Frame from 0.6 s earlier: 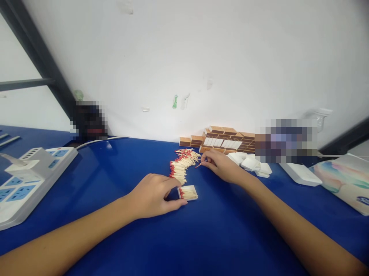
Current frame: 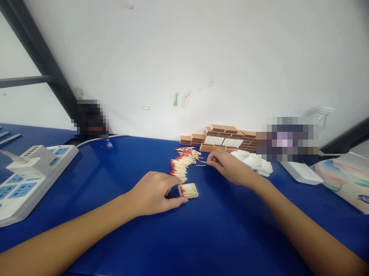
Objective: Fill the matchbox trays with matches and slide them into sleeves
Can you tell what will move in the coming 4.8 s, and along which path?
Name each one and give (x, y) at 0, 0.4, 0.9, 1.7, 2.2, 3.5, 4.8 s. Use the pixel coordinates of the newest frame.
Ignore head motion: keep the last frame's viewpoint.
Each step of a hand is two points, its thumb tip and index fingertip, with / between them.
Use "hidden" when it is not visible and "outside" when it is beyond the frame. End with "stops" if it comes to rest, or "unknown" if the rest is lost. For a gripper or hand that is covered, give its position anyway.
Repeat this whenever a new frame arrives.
red-tipped matchstick: (201, 165) (198, 166) (194, 175) (192, 174) (188, 191) hidden hidden
left hand: (185, 199)/(182, 187) (185, 200)/(181, 188) (184, 197)/(180, 185) (185, 200)/(180, 189) (186, 202)/(181, 192) (181, 208)/(177, 196) (182, 199)/(177, 188)
right hand: (209, 163)/(209, 166) (203, 165)/(203, 167) (198, 174)/(200, 178) (196, 174)/(199, 178) (193, 191)/(197, 198) (192, 183)/(194, 186) (191, 186)/(192, 190)

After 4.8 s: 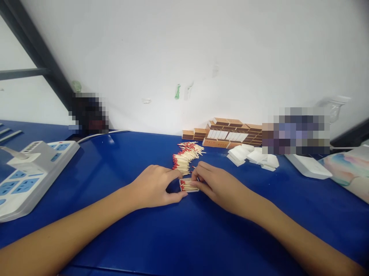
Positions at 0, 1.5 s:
left hand: (185, 193)/(180, 182) (186, 197)/(174, 191)
right hand: (194, 181)/(196, 184) (187, 189)/(188, 190)

